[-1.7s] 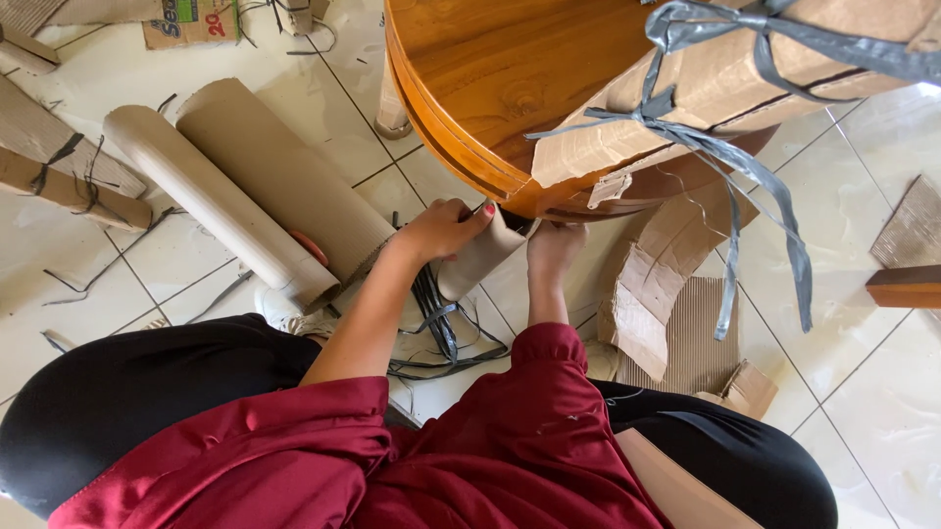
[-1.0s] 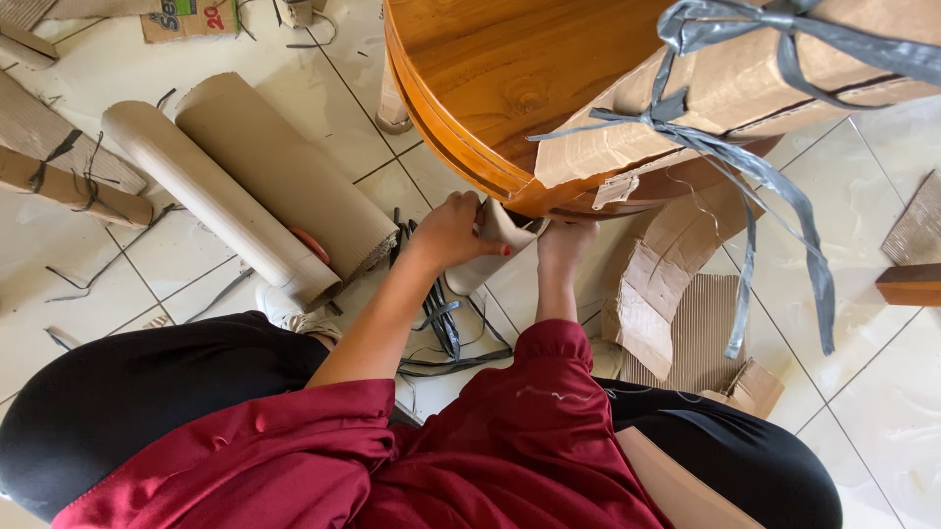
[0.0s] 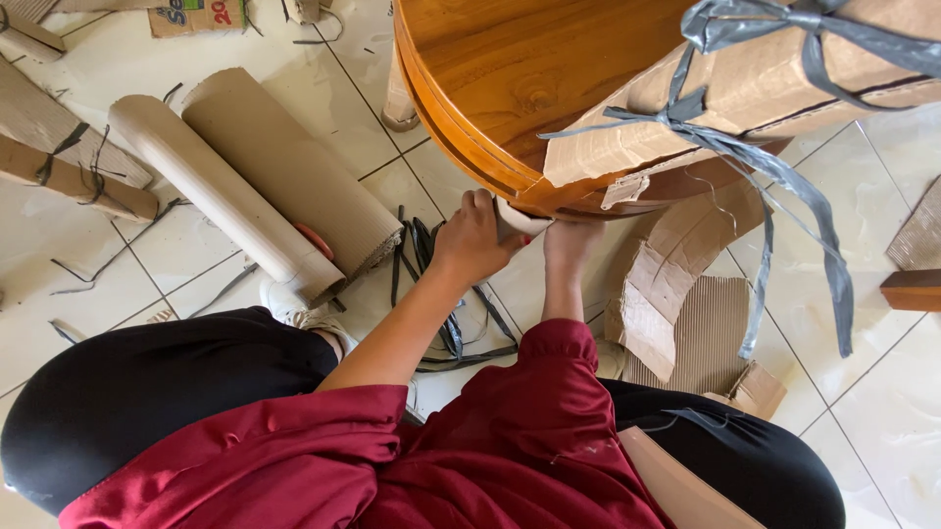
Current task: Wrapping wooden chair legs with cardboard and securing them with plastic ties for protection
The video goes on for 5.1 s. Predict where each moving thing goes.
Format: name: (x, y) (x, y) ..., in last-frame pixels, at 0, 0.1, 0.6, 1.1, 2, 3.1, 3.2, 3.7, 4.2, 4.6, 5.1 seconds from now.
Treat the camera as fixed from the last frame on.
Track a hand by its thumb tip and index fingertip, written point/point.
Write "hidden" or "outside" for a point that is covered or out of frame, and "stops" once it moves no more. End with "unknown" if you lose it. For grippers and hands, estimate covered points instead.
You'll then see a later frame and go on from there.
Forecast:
dark plastic tie strip: hidden hidden (449, 196) (457, 195) hidden (518, 254) stops
left hand: (527, 240)/(485, 213) (525, 241)/(483, 214) (516, 240)/(475, 217) (513, 238)/(477, 223) (517, 237)/(480, 233) (520, 241)/(493, 259) (518, 242)/(491, 262) (521, 244)/(493, 264) (520, 233)/(481, 250) (520, 232)/(482, 250) (515, 235)/(491, 252)

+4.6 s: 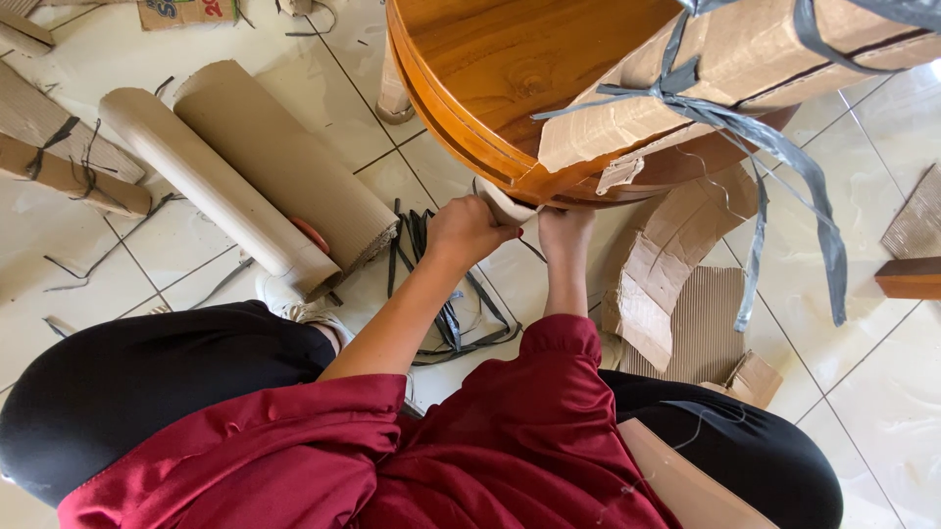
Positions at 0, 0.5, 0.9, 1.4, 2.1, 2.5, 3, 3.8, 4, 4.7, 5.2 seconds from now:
corrugated cardboard wrap piece: (503, 207) (504, 208) (503, 207) (499, 204) (496, 210) (498, 207) (498, 200) (497, 195) (487, 191) (495, 199) (486, 223)
dark plastic tie strip: (520, 240) (521, 241) (520, 238) (512, 232) (502, 234) (504, 227) (523, 217) (523, 214) (537, 211) (548, 211) (554, 221)
left hand: (520, 224)/(482, 242) (515, 227)/(490, 244) (511, 230)/(494, 246) (514, 253)/(502, 258) (521, 269)/(517, 259) (535, 261)/(527, 246) (527, 223)/(539, 238) (521, 215)/(535, 216) (524, 217)/(534, 213) (522, 227)/(529, 239) (486, 200)/(476, 191)
right hand: (554, 200)/(556, 193) (553, 201)/(556, 192) (551, 201)/(554, 192) (549, 201)/(551, 191) (546, 204)/(549, 193) (551, 202)/(553, 190) (554, 205)/(557, 192) (565, 207)/(562, 199) (564, 206)/(561, 196) (554, 214)/(554, 202) (562, 203)/(569, 213)

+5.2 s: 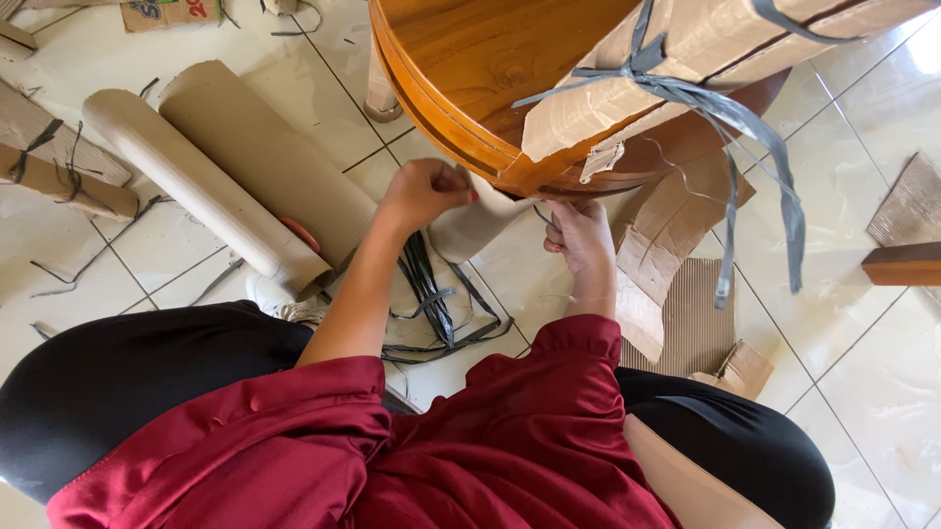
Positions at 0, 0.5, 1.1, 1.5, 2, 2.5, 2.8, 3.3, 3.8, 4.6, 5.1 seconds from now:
corrugated cardboard wrap piece: (473, 220) (473, 237) (494, 210) (478, 230) (484, 230) (482, 228) (483, 227) (482, 230) (480, 228) (484, 218) (487, 215)
left hand: (473, 197)/(463, 189) (488, 196)/(473, 160) (519, 229)/(490, 173) (501, 240)/(496, 187) (513, 243)/(511, 184) (510, 241)/(507, 185) (514, 241)/(502, 172) (516, 238)/(495, 167) (518, 236)/(495, 164) (523, 231)/(494, 169) (523, 227)/(487, 172)
right hand: (548, 197)/(555, 207) (522, 200)/(522, 187) (547, 199)/(553, 191) (532, 189)/(540, 178) (534, 192)/(542, 180) (537, 193)/(545, 182) (540, 196)/(548, 184) (553, 197)/(563, 185) (549, 204)/(560, 194) (541, 205)/(548, 199) (547, 206)/(551, 202)

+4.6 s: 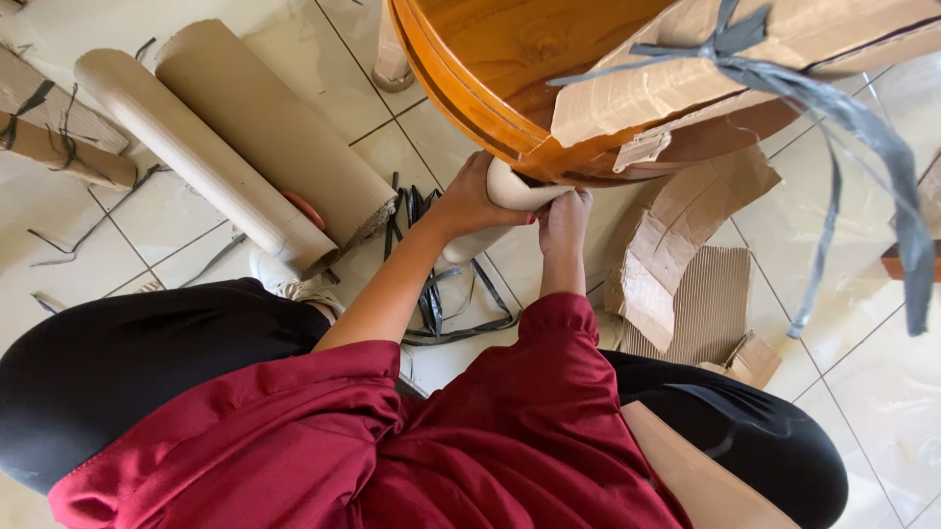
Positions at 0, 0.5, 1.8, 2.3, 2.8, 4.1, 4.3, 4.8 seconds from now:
corrugated cardboard wrap piece: (497, 206) (500, 203) (515, 186) (508, 186) (497, 189) stops
dark plastic tie strip: hidden hidden (566, 194) (526, 204) (521, 204) (526, 219) (526, 220) (518, 216)
left hand: (537, 222)/(510, 154) (539, 218)/(502, 158) (538, 211)/(476, 153) (520, 218)/(477, 192) (532, 222)/(522, 247) (534, 245)/(521, 232) stops
right hand: (556, 194)/(563, 188) (562, 195)/(566, 192) (563, 204)/(552, 203) (539, 209)/(526, 207) (540, 200)/(537, 199) (530, 217)/(529, 216) stops

